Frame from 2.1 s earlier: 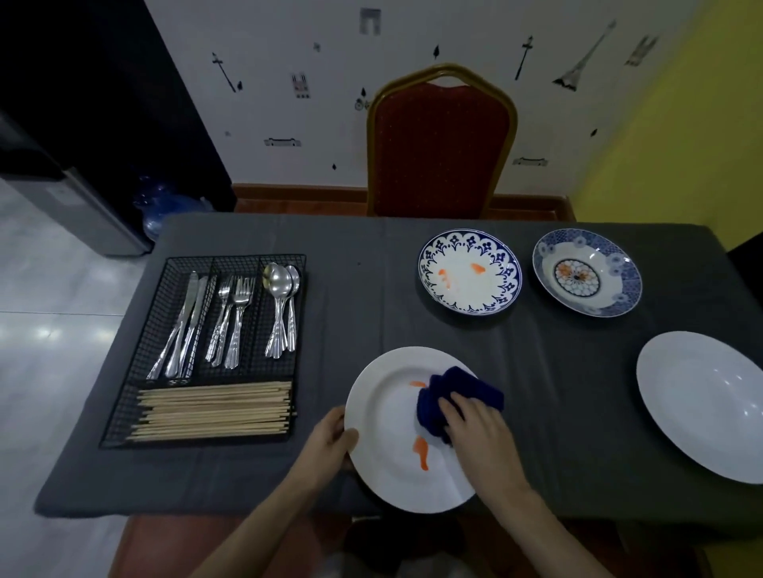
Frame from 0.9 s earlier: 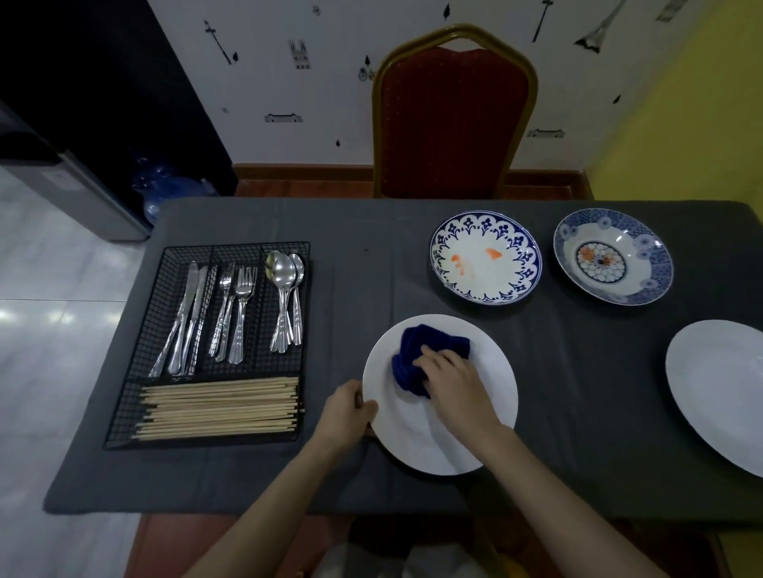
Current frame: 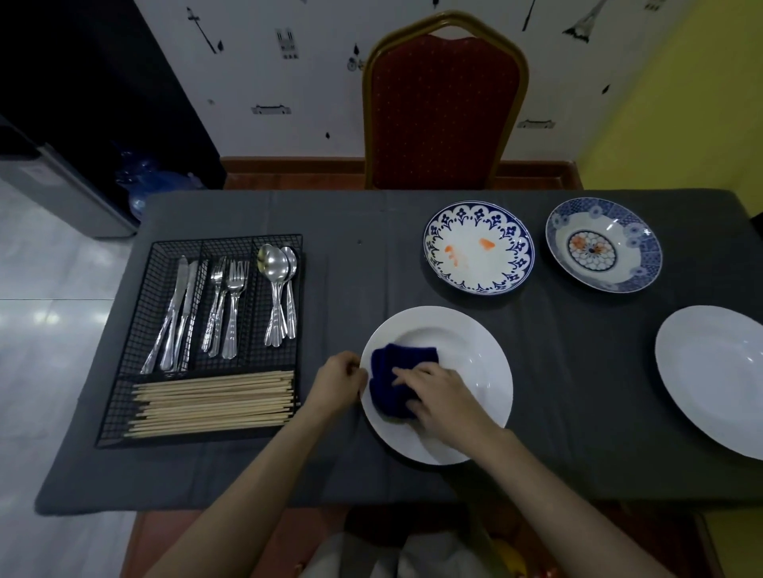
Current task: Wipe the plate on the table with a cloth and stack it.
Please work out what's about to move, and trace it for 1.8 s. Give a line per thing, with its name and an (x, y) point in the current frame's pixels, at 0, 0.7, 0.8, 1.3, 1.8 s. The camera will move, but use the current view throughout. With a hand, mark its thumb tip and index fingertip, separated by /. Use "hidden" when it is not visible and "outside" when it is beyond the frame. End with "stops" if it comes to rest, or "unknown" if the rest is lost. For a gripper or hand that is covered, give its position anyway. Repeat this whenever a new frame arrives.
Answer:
dark blue cloth: (402, 378) (408, 370) (406, 404) (431, 350) (454, 391)
left hand: (356, 373)/(362, 373) (360, 377)/(368, 371) (361, 376)/(369, 372) (365, 382)/(372, 378) (367, 385)/(374, 379)
right hand: (408, 399)/(392, 369) (411, 388)/(398, 358) (418, 425)/(396, 391) (430, 366)/(423, 345) (458, 403)/(445, 376)

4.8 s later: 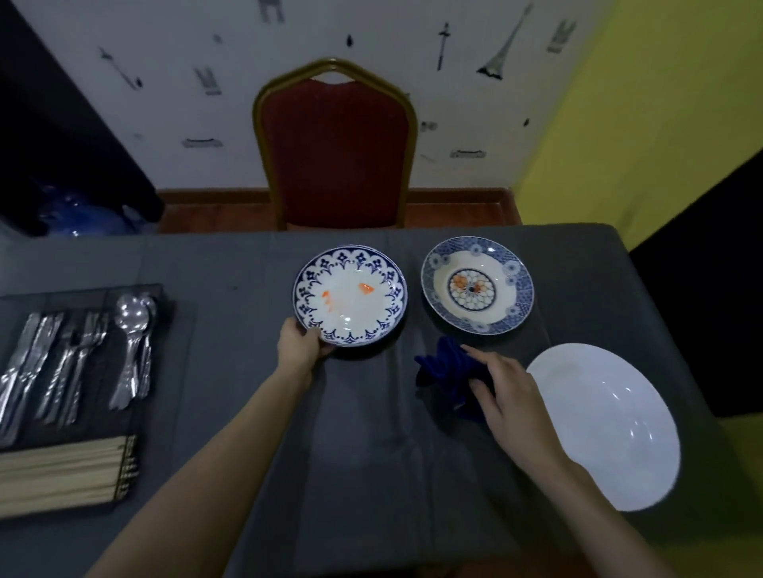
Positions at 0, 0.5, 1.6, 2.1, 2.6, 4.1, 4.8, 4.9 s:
white plate with navy ornamental border: (351, 296) (319, 433) stops
dark blue cloth: (454, 373) (368, 389) (342, 403) (279, 428) (320, 444) (333, 393) (291, 412) (303, 403)
left hand: (316, 334)/(311, 322) (258, 431)/(261, 425) (255, 425)/(265, 426) (249, 421)/(264, 432) (247, 423)/(260, 432) (246, 422)/(263, 417) stops
right hand: (473, 380)/(466, 348) (375, 411)/(375, 383) (349, 448)/(334, 413) (288, 453)/(270, 408) (317, 482)/(305, 435) (327, 421)/(323, 390) (296, 446)/(282, 399) (308, 434)/(297, 391)

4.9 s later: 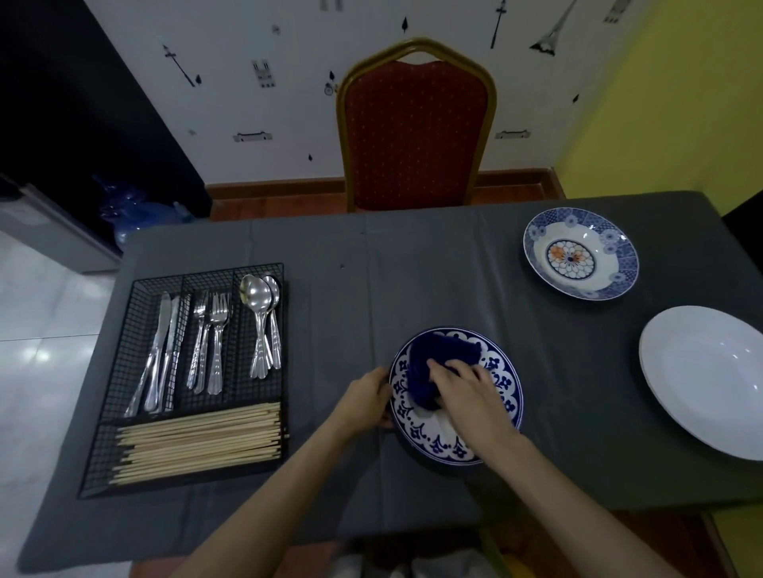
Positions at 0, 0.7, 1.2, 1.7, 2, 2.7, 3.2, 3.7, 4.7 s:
white plate with navy ornamental border: (455, 396) (455, 396) (511, 390) (662, 388) (707, 385) (727, 377) stops
blue floral deep plate with center medallion: (579, 254) (579, 254) (579, 254) (579, 254) (579, 254) (579, 254) (574, 255) (511, 329) (452, 387)
dark blue cloth: (439, 366) (423, 394) (522, 347) (709, 398) (730, 398) (743, 387) (705, 355) (636, 328) (452, 392)
left hand: (388, 383)/(400, 380) (402, 395)/(403, 379) (453, 361)/(464, 358) (604, 353)/(614, 345) (652, 352)/(661, 348) (669, 337)/(658, 347) (540, 276)/(536, 276) (456, 327)/(456, 329) (389, 386)/(390, 386)
right hand: (447, 395)/(431, 354) (430, 427)/(411, 387) (513, 381)/(514, 346) (709, 422)/(695, 398) (732, 426)/(729, 402) (748, 403)/(753, 381) (715, 371)/(714, 343) (645, 346)/(646, 320) (447, 416)/(431, 375)

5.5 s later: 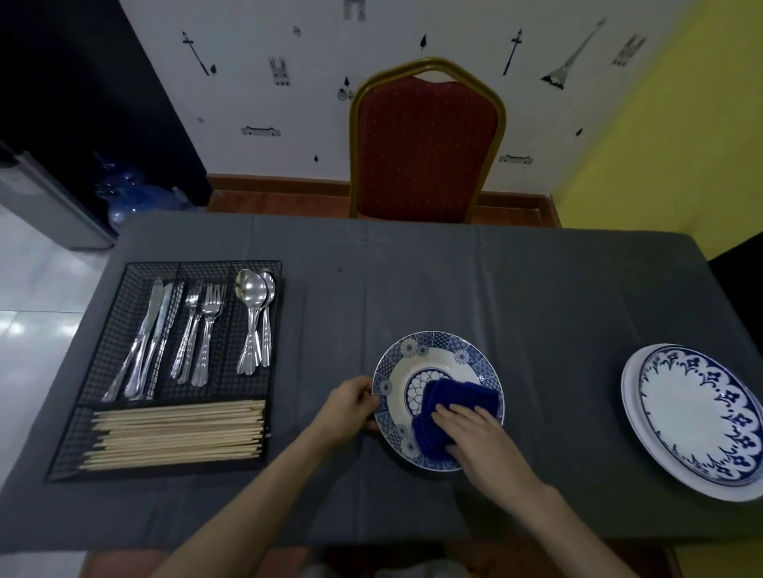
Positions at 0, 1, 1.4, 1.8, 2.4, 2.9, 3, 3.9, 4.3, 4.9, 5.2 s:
blue floral deep plate with center medallion: (438, 400) (438, 400) (438, 400) (431, 395) (438, 400) (439, 400) (438, 399) (467, 416) (585, 390) (703, 405) (706, 411)
dark blue cloth: (453, 414) (421, 407) (462, 388) (426, 401) (469, 391) (425, 382) (428, 376) (457, 385) (606, 399) (736, 456) (714, 441)
left hand: (374, 398)/(381, 398) (375, 399)/(383, 401) (374, 401)/(388, 404) (369, 395)/(376, 398) (376, 401)/(384, 405) (376, 400)/(385, 402) (377, 399)/(382, 400) (409, 382)/(422, 373) (526, 347)/(542, 352) (645, 374)/(660, 378) (647, 381)/(646, 370)
right hand: (445, 456)/(430, 416) (411, 430)/(402, 394) (446, 406)/(443, 375) (417, 426)/(406, 390) (456, 417)/(453, 388) (414, 404)/(409, 373) (417, 395)/(412, 365) (450, 444)/(444, 387) (588, 436)/(590, 401) (739, 480)/(757, 446) (717, 456)/(740, 423)

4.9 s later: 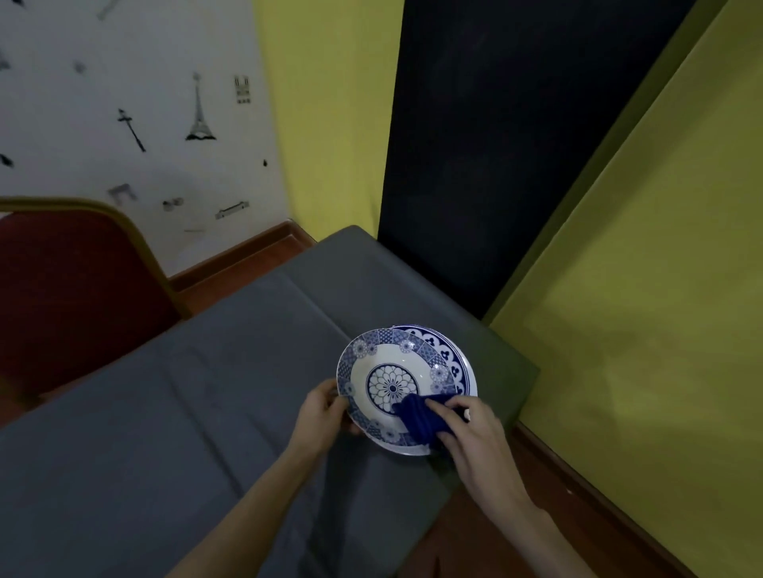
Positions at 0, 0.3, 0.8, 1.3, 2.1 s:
blue floral deep plate with center medallion: (396, 387) (409, 382) stops
dark blue cloth: (427, 418) (407, 421) (342, 433) outside outside
left hand: (344, 398)/(357, 391) (358, 395)/(354, 383) (301, 418)/(307, 406) outside outside/(35, 561)
right hand: (439, 435)/(432, 401) (417, 430)/(412, 392) (342, 419)/(337, 406) (118, 571)/(111, 549) (94, 573)/(99, 508)

